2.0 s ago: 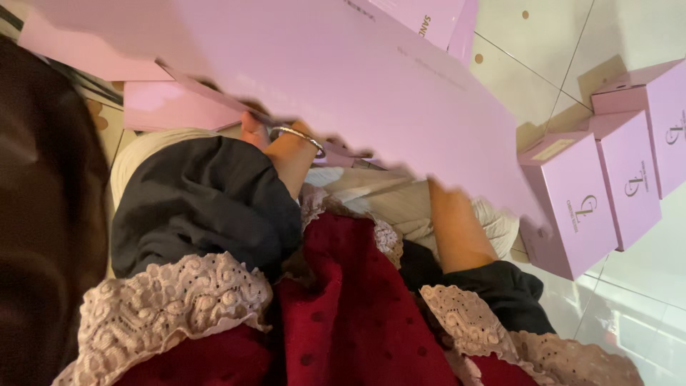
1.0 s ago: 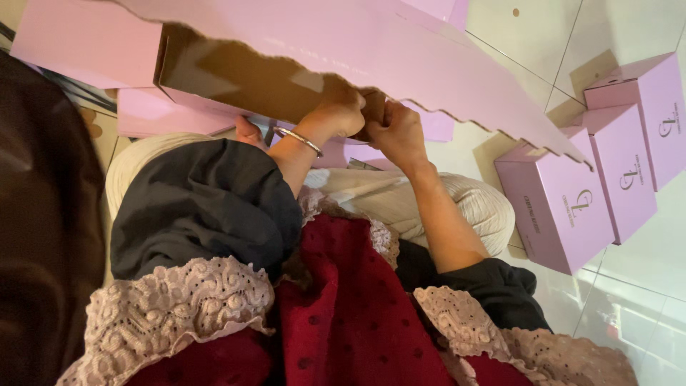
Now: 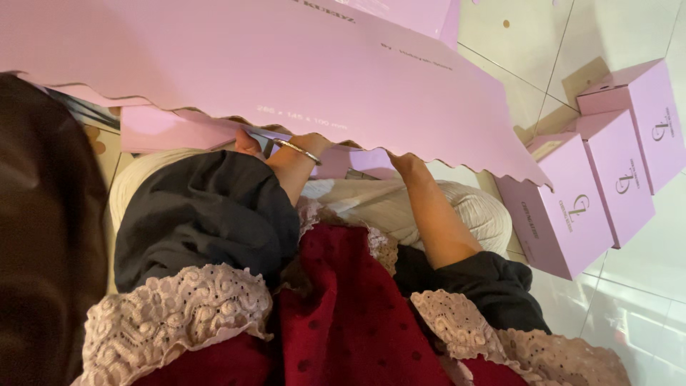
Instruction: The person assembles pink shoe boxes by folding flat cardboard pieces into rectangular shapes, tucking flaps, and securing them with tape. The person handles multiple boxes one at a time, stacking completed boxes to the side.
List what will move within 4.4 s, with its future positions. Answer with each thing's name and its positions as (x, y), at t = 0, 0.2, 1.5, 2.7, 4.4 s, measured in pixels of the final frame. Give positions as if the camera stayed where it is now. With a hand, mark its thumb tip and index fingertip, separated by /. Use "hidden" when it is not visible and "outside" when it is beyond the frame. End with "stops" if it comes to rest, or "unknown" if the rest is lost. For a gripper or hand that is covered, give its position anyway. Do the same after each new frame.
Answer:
pink cardboard shoe box: (284, 75) (284, 77) (372, 16) (386, 34) (376, 21)
left hand: (381, 109)/(378, 105) (384, 112)/(376, 109) outside outside outside
right hand: (380, 117)/(380, 119) (380, 122)/(381, 122) (496, 52)/(504, 41) (501, 75)/(543, 17) (489, 59)/(530, 4)

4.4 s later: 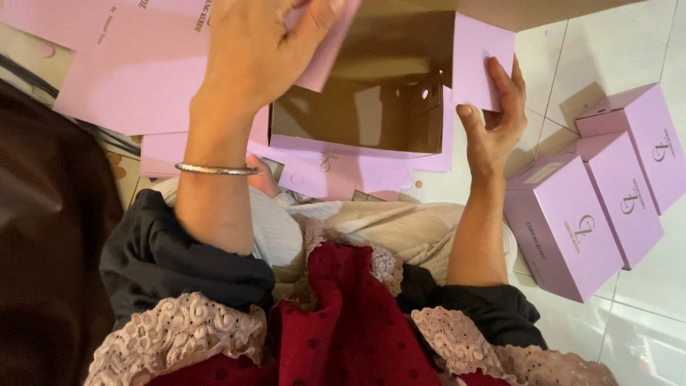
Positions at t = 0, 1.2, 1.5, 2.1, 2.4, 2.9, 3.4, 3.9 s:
pink cardboard shoe box: (359, 80) (369, 88) (373, 83) (399, 71) (402, 70) (415, 56) (397, 54) (389, 55)
left hand: (334, 2)/(311, 1) (323, 75)/(302, 6) (319, 59)/outside (312, 33)/(283, 10) (310, 22)/(287, 19) (317, 48)/(286, 18) (310, 43)/outside (310, 33)/outside
right hand: (458, 106)/(492, 60) (481, 105)/(595, 48) (480, 91)/(525, 49) (514, 88)/(529, 53) (532, 116)/(546, 49) (483, 117)/(548, 34) (469, 83)/(529, 37) (467, 72)/(502, 59)

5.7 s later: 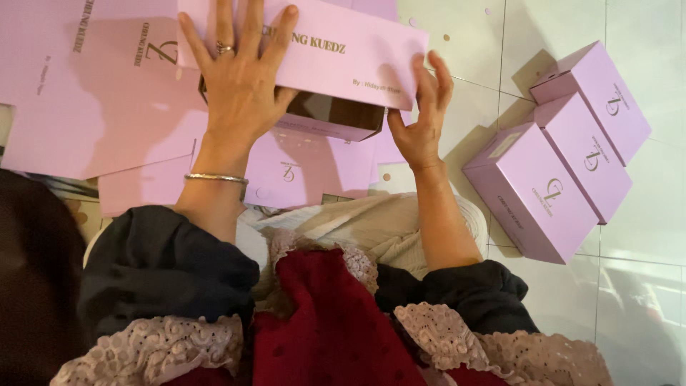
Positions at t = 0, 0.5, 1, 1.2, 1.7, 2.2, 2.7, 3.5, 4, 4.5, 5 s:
pink cardboard shoe box: (305, 70) (296, 72) (296, 76) (295, 77) (295, 70) (284, 67) (287, 59) (316, 58) (341, 44) (358, 53) (389, 59)
left hand: (297, 78)/(288, 15) (283, 66)/(272, 11) (291, 68)/(282, 20) (288, 70)/(281, 24) (288, 58)/(283, 11) (254, 68)/(267, 23) (244, 81)/(258, 60) (238, 73)/(215, 20) (284, 41)/(262, 21) (313, 51)/(277, 26) (288, 71)/(305, 14)
right hand: (393, 105)/(420, 64) (371, 125)/(385, 86) (365, 132)/(380, 87) (364, 130)/(376, 86) (365, 97)/(376, 70) (367, 92)/(367, 81) (362, 90)/(384, 43) (401, 108)/(400, 74) (397, 108)/(431, 54) (392, 111)/(454, 42) (462, 107)/(508, 31)

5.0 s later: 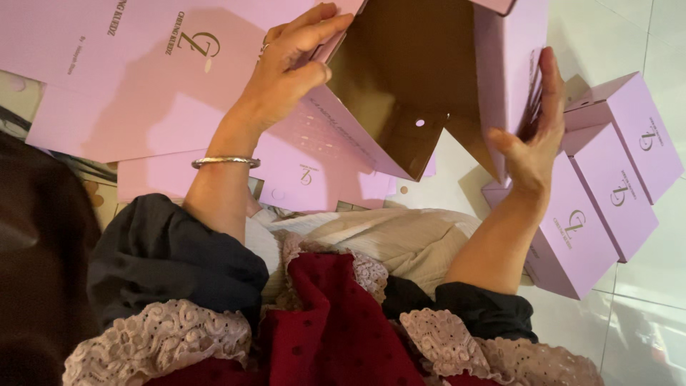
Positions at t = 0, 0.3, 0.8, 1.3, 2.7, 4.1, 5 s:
pink cardboard shoe box: (423, 75) (432, 83) (432, 95) (409, 96) (348, 87) (374, 73) (336, 68)
left hand: (321, 78)/(345, 23) (322, 89)/(353, 35) (358, 83)/(348, 26) (346, 58)/(324, 50) (268, 22)/(258, 9) (318, 73)/outside (277, 46)/outside
right hand: (492, 131)/(548, 58) (517, 137)/(566, 66) (519, 162)/(556, 83) (502, 170)/(536, 89) (358, 121)/(374, 47) (439, 99)/(455, 100) (441, 107)/(447, 82)

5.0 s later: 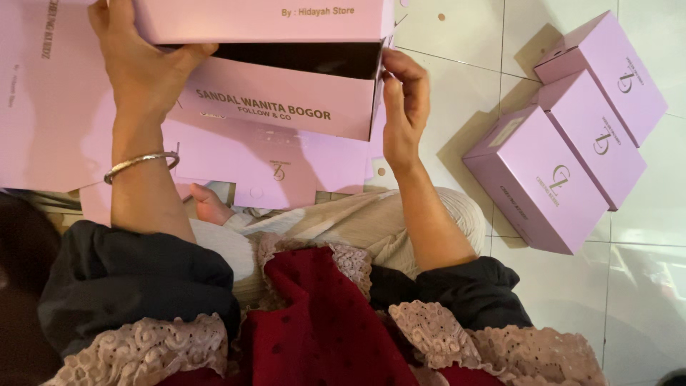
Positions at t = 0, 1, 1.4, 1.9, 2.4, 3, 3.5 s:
pink cardboard shoe box: (273, 62) (275, 65) (287, 63) (273, 65) (257, 73) stops
left hand: (211, 49)/outside (218, 38)/outside (229, 39)/outside (205, 34)/outside (172, 23)/outside (162, 18)/outside (195, 28)/outside
right hand: (387, 82)/(389, 56) (392, 79)/(390, 44) (402, 65)/(397, 47) (381, 77)/(387, 42) (358, 86)/(362, 55) (358, 79)/(354, 58) (347, 80)/(349, 70)

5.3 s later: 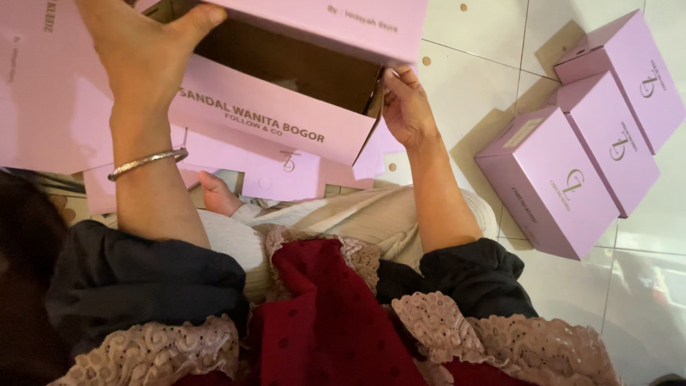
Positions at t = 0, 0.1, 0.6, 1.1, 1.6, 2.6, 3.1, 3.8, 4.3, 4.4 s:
pink cardboard shoe box: (281, 70) (287, 69) (294, 66) (291, 62) (308, 54) outside (394, 3) outside outside outside
left hand: (210, 23)/outside (212, 20)/outside (196, 23)/outside (203, 45)/(167, 10) (229, 30)/outside outside outside outside (330, 3)/outside (335, 1)/outside
right hand: (389, 75)/(389, 69) (397, 71)/(389, 65) (410, 75)/(437, 8) (352, 115)/(378, 39) (373, 117)/(408, 53) (387, 69)/(452, 11) (432, 72)/(460, 19) (436, 59)/(454, 6) (470, 28)/outside (490, 18)/(500, 8)

